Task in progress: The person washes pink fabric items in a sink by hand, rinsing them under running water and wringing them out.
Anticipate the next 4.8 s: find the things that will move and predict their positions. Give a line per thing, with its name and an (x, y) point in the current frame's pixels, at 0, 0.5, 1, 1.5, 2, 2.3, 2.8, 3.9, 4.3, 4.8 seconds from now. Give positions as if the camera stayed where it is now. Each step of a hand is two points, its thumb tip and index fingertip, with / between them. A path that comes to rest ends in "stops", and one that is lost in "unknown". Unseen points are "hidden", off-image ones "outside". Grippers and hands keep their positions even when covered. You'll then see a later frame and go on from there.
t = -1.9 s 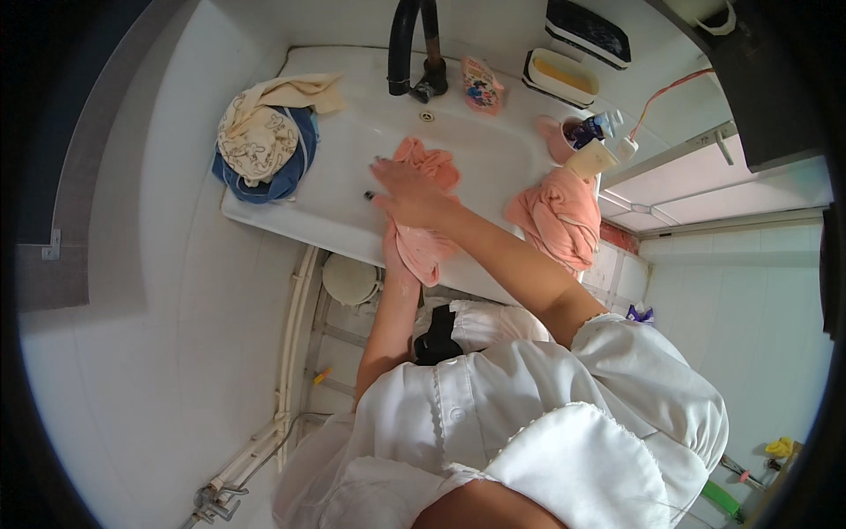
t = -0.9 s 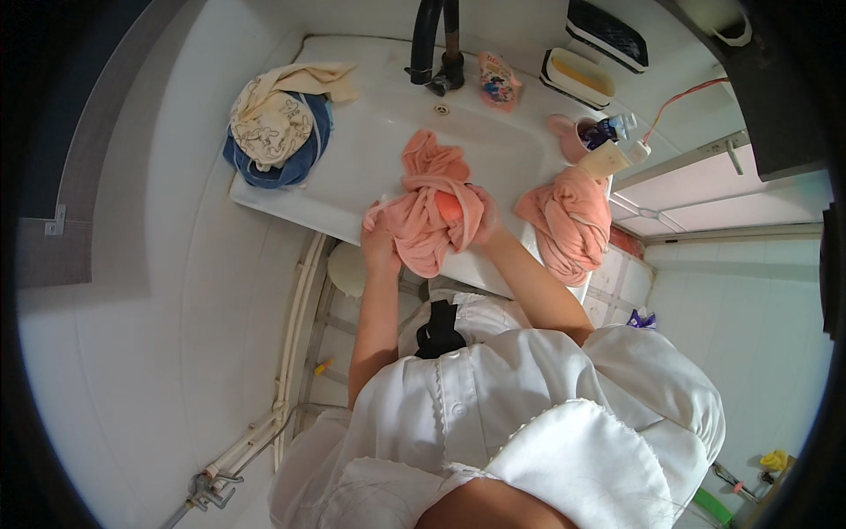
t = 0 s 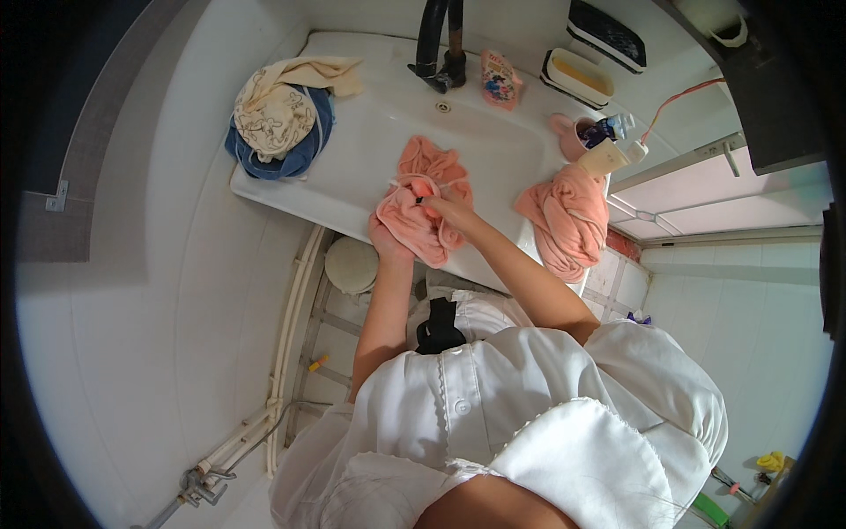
wet pink cloth: (426, 201) (435, 187) (437, 176) (433, 194) (424, 196) (434, 194) (435, 192) (429, 169) (428, 169) (425, 184)
pink-red soap bar: (423, 190) (436, 207) (435, 205) (457, 197) (432, 167) (477, 188) (473, 224) (441, 197) (433, 210) (452, 206)
left hand: (383, 202)/(397, 184) (406, 192)/(412, 174) (406, 196)/(422, 182) (431, 204)/(416, 178) (396, 191)/(427, 181) (418, 190)/(440, 186) (416, 187)/(432, 181) (428, 183)/(432, 171) (418, 191)/(429, 182) (414, 220)/(418, 203)
right hand: (419, 202)/(412, 187) (428, 209)/(432, 204) (430, 192)/(441, 185) (446, 178)/(431, 179) (421, 173)/(429, 164) (476, 170)/(478, 173) (472, 205)/(457, 200) (439, 197)/(439, 182) (426, 210)/(427, 191) (447, 208)/(449, 194)

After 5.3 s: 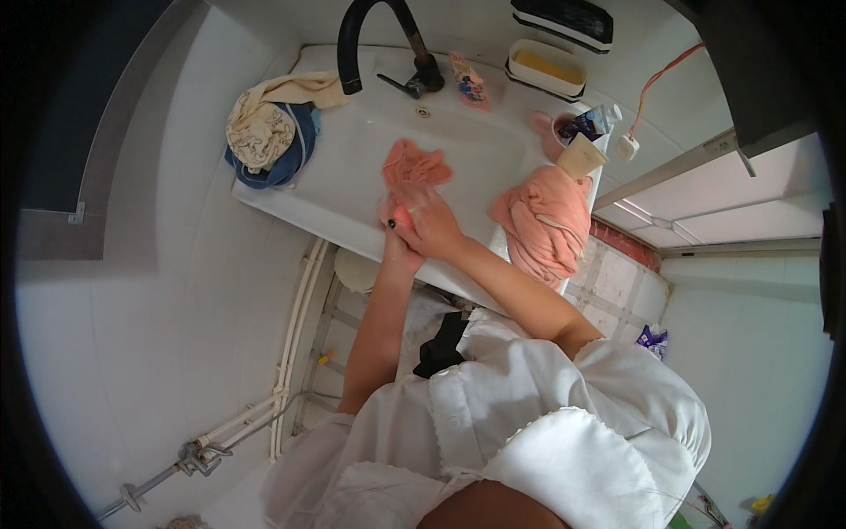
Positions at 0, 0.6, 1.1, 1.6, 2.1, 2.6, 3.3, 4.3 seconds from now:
wet pink cloth: (412, 169) (408, 172) (418, 190) (417, 181) (417, 190) (418, 178) (423, 189) (400, 140)
pink-red soap bar: (402, 218) (406, 220) outside (556, 8) stops
left hand: (394, 199)/(413, 191) (400, 196)/(411, 185) (415, 205)/(423, 191) (405, 183)/(419, 171) (406, 204)/(436, 206) (414, 200)/(415, 192) (444, 231)/(440, 199) (321, 182)/(310, 163)
right hand: (403, 215)/(401, 186) (408, 205)/(409, 177) outside (422, 223)/(454, 161) (444, 168)/(444, 181) (424, 210)/(434, 195) (446, 198)/(453, 183) (468, 96)/(469, 93)

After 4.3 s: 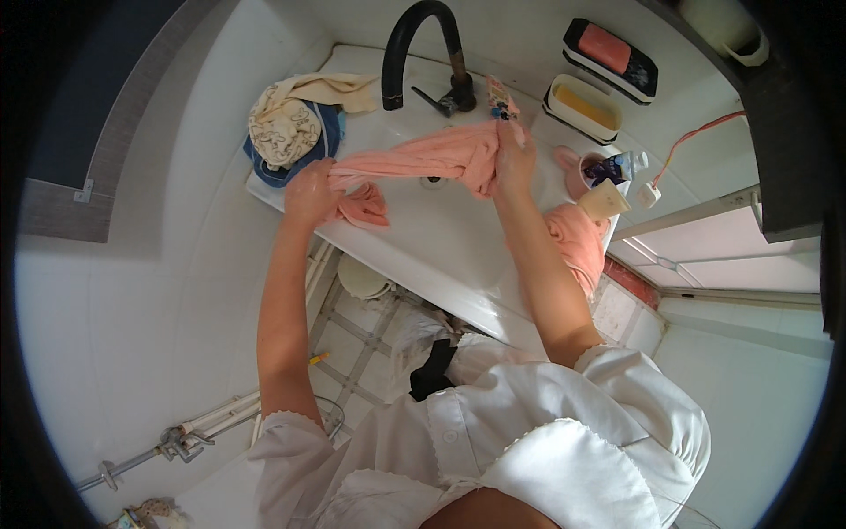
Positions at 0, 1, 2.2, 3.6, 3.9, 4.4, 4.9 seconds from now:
wet pink cloth: (430, 159) (415, 207) (381, 225) (394, 223) (398, 222) (419, 201) (401, 221)
left hand: (343, 190)/(334, 168) (398, 222)/(406, 191) (417, 224)/(415, 211) (426, 225)/(416, 204) (432, 228)/(426, 207) stops
right hand: (503, 124)/(504, 120) (438, 231)/(455, 201) (421, 180)/(427, 182) (427, 199)/(435, 196) (427, 185)/(432, 180) (451, 154)/(451, 150) (435, 181)/(442, 177)

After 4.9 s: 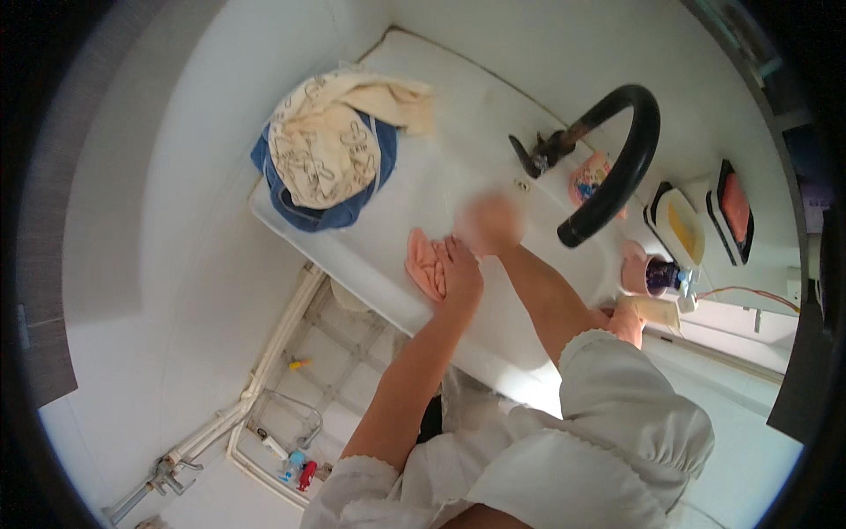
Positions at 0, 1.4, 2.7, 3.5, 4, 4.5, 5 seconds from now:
wet pink cloth: (431, 258) (445, 249) (440, 251) (448, 244) (475, 237) (450, 238) (452, 246)
left hand: (468, 268)/(458, 246) (475, 270)/(468, 245) (477, 267)/(472, 240) (477, 264)/(473, 237) (480, 256)/(473, 227) (477, 261)/(475, 233) (474, 262)/(468, 234)
right hand: (477, 220)/(483, 215) (475, 223)/(478, 212) (473, 215)/(483, 208) (484, 188)/(492, 195) (530, 225)/(528, 214) (470, 186)/(478, 184) (487, 229)/(490, 216)

